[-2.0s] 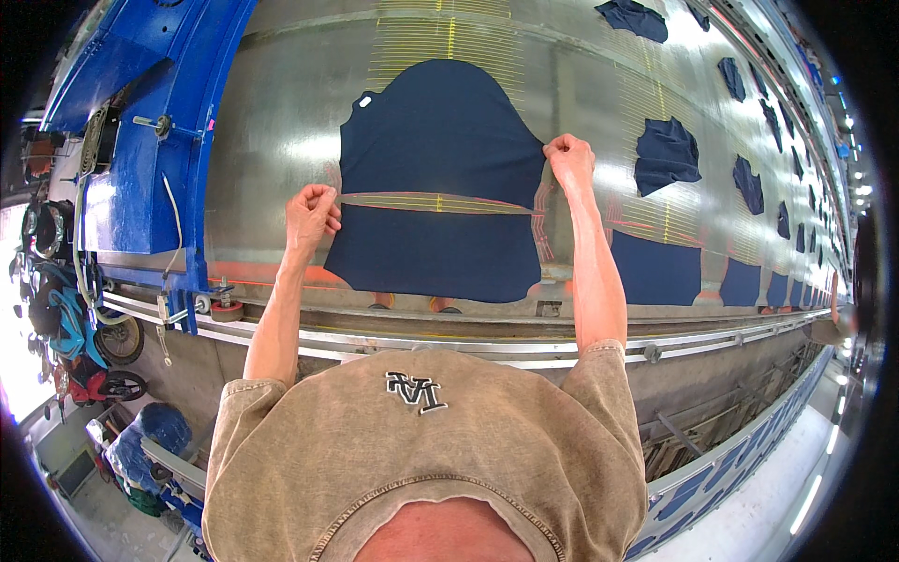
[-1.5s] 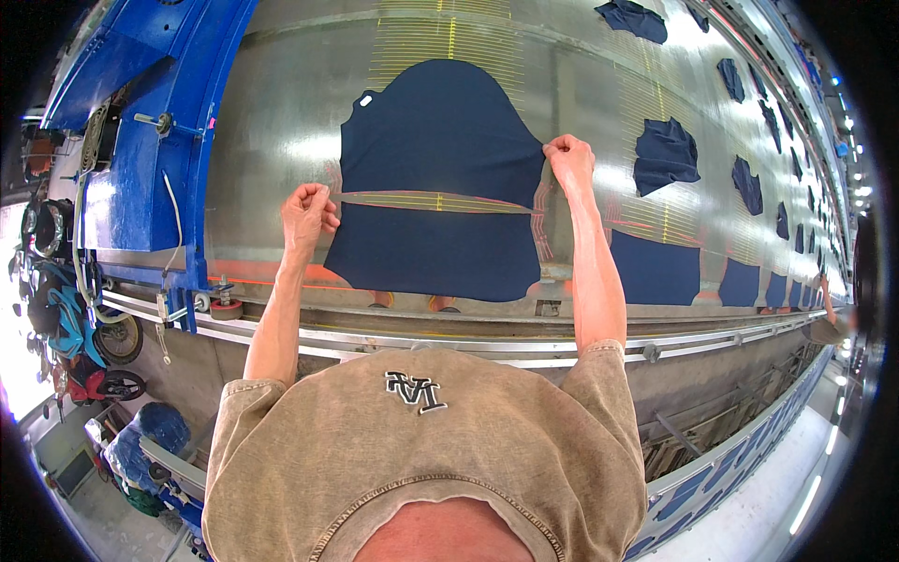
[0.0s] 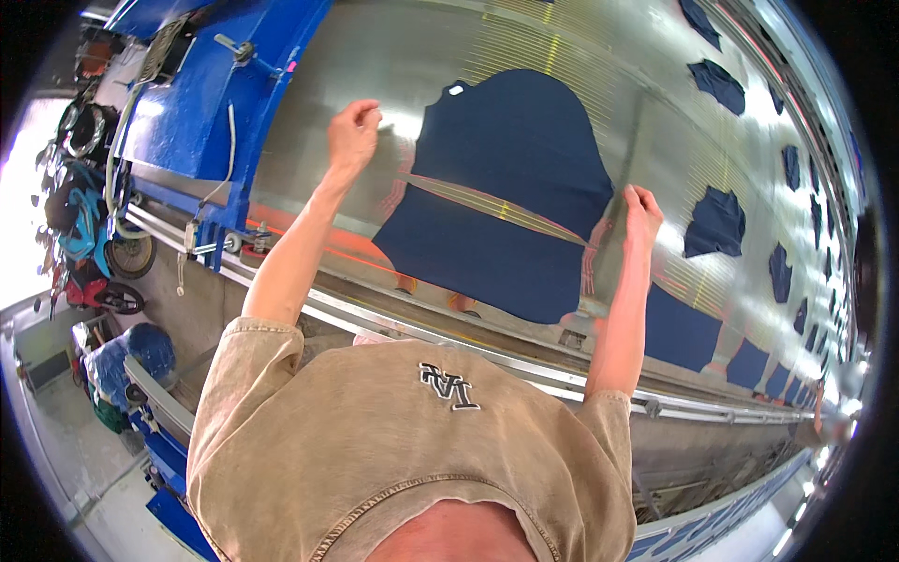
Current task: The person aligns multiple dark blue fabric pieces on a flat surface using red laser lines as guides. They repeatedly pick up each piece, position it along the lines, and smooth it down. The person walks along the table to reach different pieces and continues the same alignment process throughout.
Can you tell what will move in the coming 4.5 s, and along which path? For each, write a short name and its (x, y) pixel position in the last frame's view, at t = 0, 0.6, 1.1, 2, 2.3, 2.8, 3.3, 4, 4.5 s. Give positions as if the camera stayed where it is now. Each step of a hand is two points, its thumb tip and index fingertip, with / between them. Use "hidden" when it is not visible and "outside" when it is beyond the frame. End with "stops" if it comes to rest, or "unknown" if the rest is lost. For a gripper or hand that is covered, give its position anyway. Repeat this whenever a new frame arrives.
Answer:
left hand: (376, 113)/(377, 105) (431, 110)/(423, 108) (434, 107)/(428, 105) (425, 111)/(423, 103) (420, 111)/(421, 104) (424, 112)/(424, 102) (426, 111)/(427, 101) (425, 110)/(427, 101) (414, 84)/(421, 77)
right hand: (628, 186)/(627, 186) (628, 187)/(626, 188) (628, 188)/(627, 188) (627, 188)/(626, 188) (627, 186)/(626, 188) (481, 183)/(497, 143) (434, 194)/(432, 149) (445, 199)/(445, 157) (624, 259)/(643, 243)

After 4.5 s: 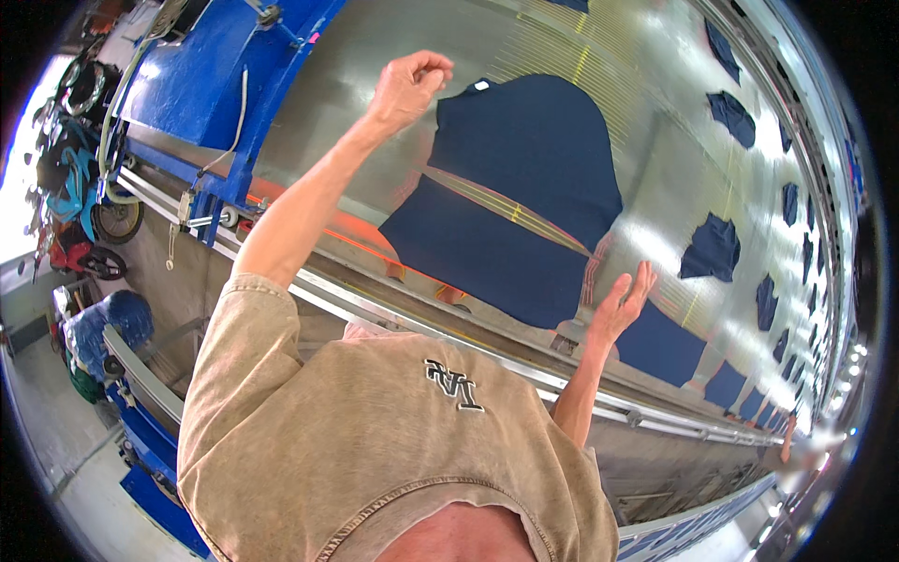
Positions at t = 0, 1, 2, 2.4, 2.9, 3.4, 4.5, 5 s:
left hand: (443, 74)/(451, 68) (519, 493)/(547, 488) (367, 278)/(362, 257) stops
right hand: (625, 274)/(645, 261) (618, 296)/(633, 293) (632, 210)/(631, 212) (629, 210)/(627, 213) (611, 201)/(616, 208) (618, 206)/(619, 208) (594, 256)/(597, 245) (593, 256)/(587, 243)

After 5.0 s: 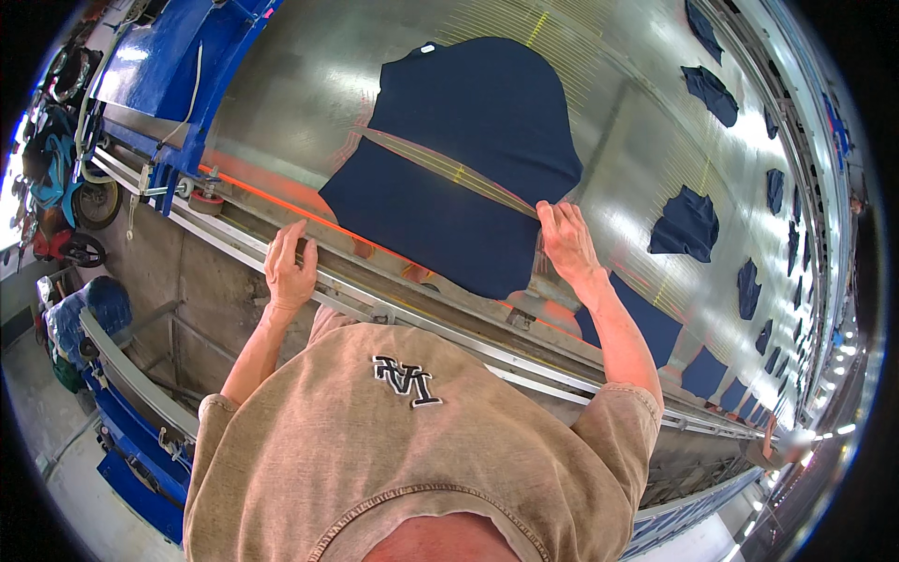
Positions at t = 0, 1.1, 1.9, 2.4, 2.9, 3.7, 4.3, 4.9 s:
right hand: (550, 223)/(542, 209) (553, 224)/(545, 215) (554, 219)/(548, 207) (553, 219)/(546, 201) (550, 224)/(536, 198) (582, 168)/(589, 169) stops

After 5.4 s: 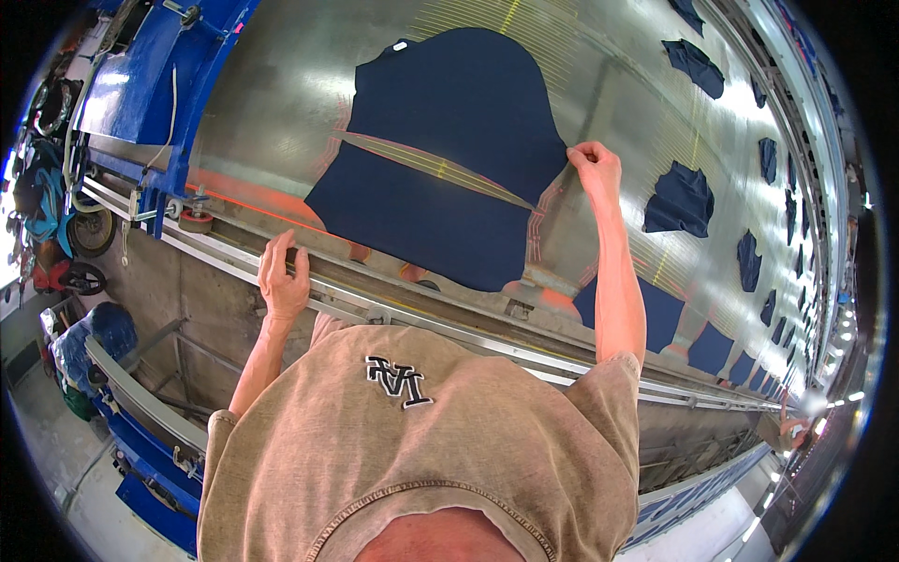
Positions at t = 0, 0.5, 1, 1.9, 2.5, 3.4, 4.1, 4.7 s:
left hand: (300, 252)/(292, 231) (300, 252)/(292, 231) (304, 250)/(295, 230) (321, 100)/(321, 89) (388, 64)/(385, 54) (379, 51)/(375, 35) unknown
right hand: (573, 150)/(574, 152) (543, 218)/(572, 192) unknown

